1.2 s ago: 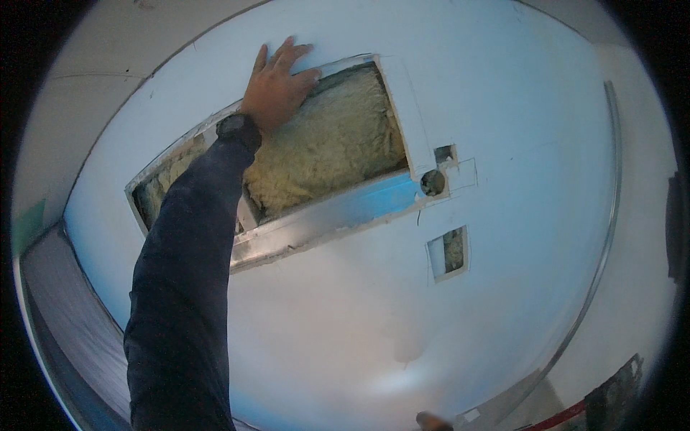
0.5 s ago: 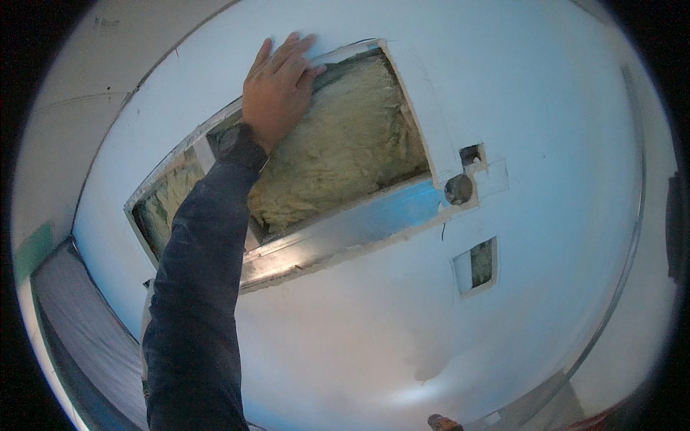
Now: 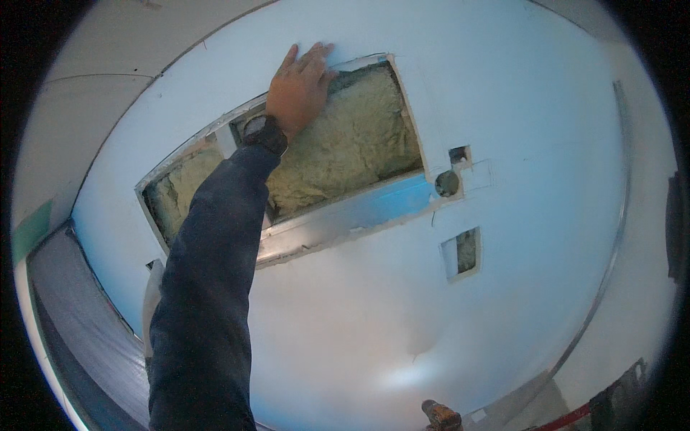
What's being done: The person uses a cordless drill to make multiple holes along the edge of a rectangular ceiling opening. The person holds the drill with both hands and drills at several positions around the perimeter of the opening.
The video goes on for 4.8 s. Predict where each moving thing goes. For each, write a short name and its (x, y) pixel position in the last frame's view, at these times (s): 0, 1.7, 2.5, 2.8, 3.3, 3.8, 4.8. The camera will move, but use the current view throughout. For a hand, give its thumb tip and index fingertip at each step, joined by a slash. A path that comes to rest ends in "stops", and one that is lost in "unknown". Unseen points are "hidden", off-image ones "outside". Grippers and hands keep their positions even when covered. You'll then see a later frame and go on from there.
orange and black cordless drill: (443, 418) (435, 117) (431, 102) (432, 98) (432, 97) (450, 72) (445, 87)
left hand: (332, 72)/(328, 57) (424, 205)/(409, 163) (447, 207)/(430, 151) (452, 204)/(435, 147) (452, 202)/(432, 145) (465, 183)/(438, 129) (428, 177)/(416, 145)
right hand: (430, 395)/(433, 394) (396, 90)/(397, 93) (366, 72)/(379, 71) (365, 70)/(379, 64) (364, 67)/(376, 60) (389, 42)/(389, 46) (404, 51)/(391, 58)

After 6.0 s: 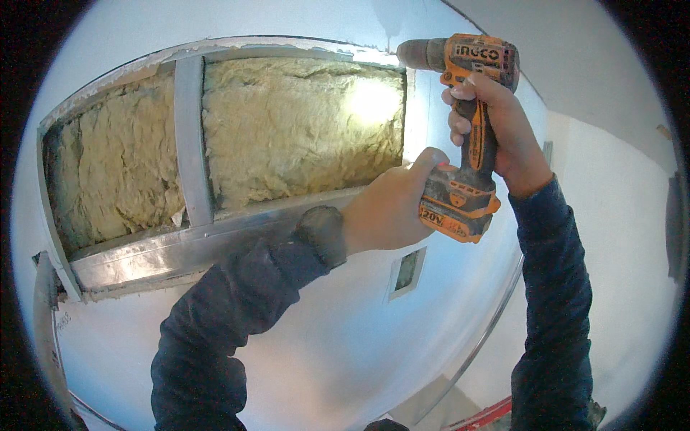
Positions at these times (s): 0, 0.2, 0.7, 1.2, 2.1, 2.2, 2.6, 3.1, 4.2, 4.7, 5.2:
orange and black cordless drill: (479, 134) (480, 133) (480, 136) (459, 131) (466, 143) (466, 142) (469, 132) (469, 128) (468, 121) (443, 191) (416, 250)
left hand: (449, 219)/(444, 174) (446, 215)/(444, 169) (428, 210)/(432, 168) (412, 205)/(421, 160) (426, 216)/(432, 172) (426, 215)/(432, 170) (437, 213)/(439, 166) (443, 211)/(443, 160) (447, 206)/(446, 156) (415, 220)/(428, 191) (352, 180)/(332, 171)
right hand: (460, 87)/(445, 82) (461, 85)/(443, 80) (466, 88)/(444, 83) (448, 88)/(418, 80) (456, 100)/(446, 94) (455, 97)/(446, 92) (451, 87)/(442, 86) (446, 79)/(440, 80) (441, 70)/(438, 80) unknown

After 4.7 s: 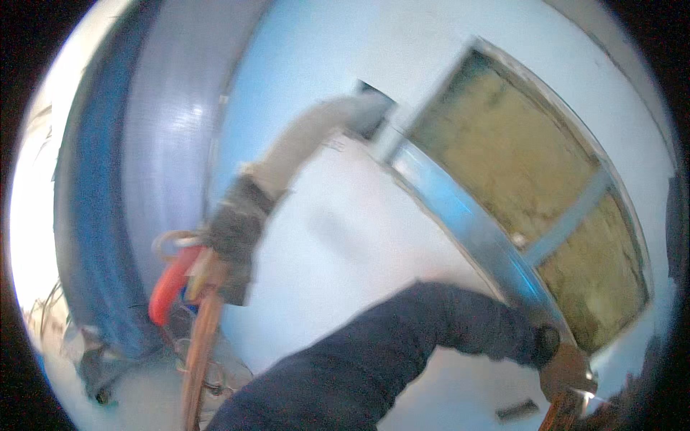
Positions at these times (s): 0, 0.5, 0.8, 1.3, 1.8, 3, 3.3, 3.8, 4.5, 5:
orange and black cordless drill: (596, 396) (548, 412) (576, 430) (582, 419) hidden hidden hidden hidden hidden hidden
left hand: (560, 395)/(583, 387) (568, 332)/(566, 312) (564, 350)/(546, 333) (556, 339)/(540, 325) (558, 340)/(541, 325) (616, 392)/(615, 402) (614, 388)/(615, 396) (610, 385)/(613, 393) (611, 395)/(612, 403) (611, 393)/(613, 402)

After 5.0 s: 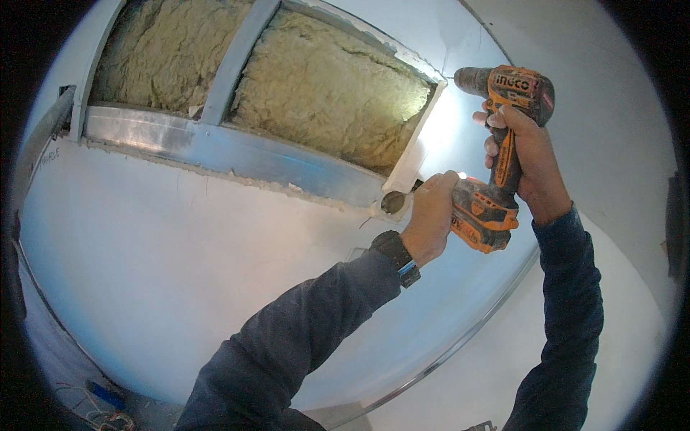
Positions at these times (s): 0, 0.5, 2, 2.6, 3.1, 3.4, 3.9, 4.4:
right hand: (496, 114)/(488, 109) (494, 110)/(486, 105) (491, 106)/(481, 102) (486, 109)/(478, 104) (490, 113)/(484, 109) (490, 112)/(484, 106) (492, 109)/(483, 106) (485, 105)/(478, 103)

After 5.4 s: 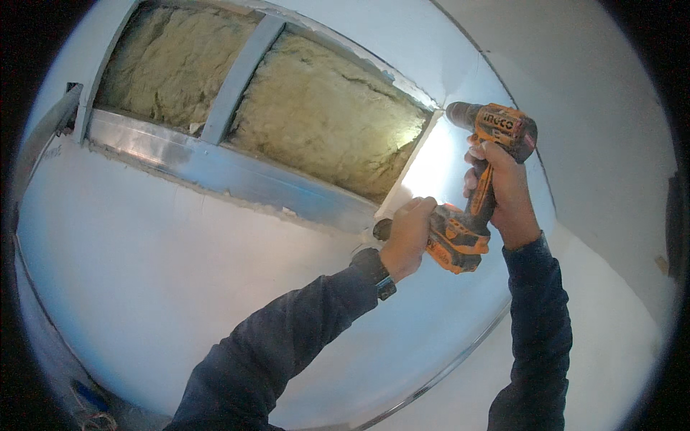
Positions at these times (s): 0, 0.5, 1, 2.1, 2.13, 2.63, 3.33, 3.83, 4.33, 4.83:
orange and black cordless drill: (483, 185) (487, 181) (489, 178) (493, 178) (493, 179) (491, 174) (485, 170) (475, 154) (488, 225) (358, 380)
left hand: (433, 201)/(442, 208) (435, 197)/(444, 206) (442, 202)/(446, 209) (442, 204)/(444, 209) (442, 205)/(444, 210) (435, 196)/(440, 206) (429, 197)/(437, 206) (422, 186)/(427, 193) (431, 251)/(427, 260) (274, 184)/(278, 167)
right hand: (480, 145)/(472, 140) (479, 140)/(473, 136) (479, 141)/(473, 136) (487, 133)/(475, 134) (487, 134)/(475, 135) (485, 127)/(473, 128) (475, 126)/(467, 125) (458, 107)/(450, 100) (488, 183)/(480, 169) (351, 354)/(351, 337)

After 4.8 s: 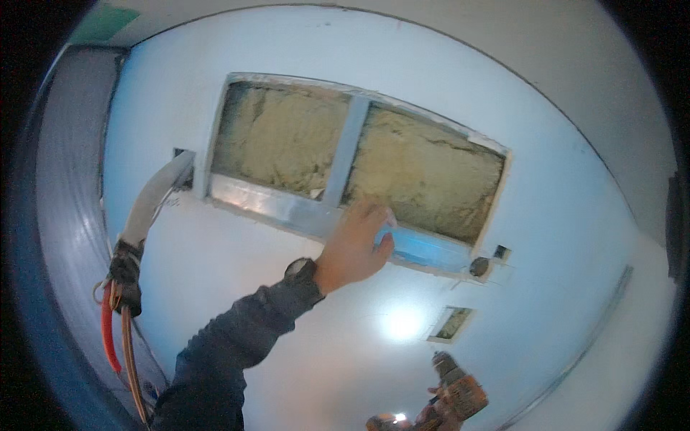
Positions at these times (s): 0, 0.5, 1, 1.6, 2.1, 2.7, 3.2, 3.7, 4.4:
orange and black cordless drill: (444, 401) (378, 415) (367, 428) (374, 427) (394, 378) (392, 330) (411, 144) (412, 139) (420, 124)
left hand: (384, 236)/(386, 224) (394, 252)/(388, 216) (395, 251)/(391, 217) (263, 239)/(255, 214) (264, 236)/(256, 214) (269, 233)/(260, 212) (433, 233)/(402, 176) (432, 223)/(409, 168) (459, 202)/(426, 156)
right hand: (442, 376)/(445, 363) (359, 376)/(359, 368) (343, 391)/(342, 385) (354, 392)/(352, 388) (388, 363)/(384, 357) (400, 312)/(389, 302) (388, 99)/(391, 110) (385, 98)/(391, 106) (389, 97)/(394, 98)

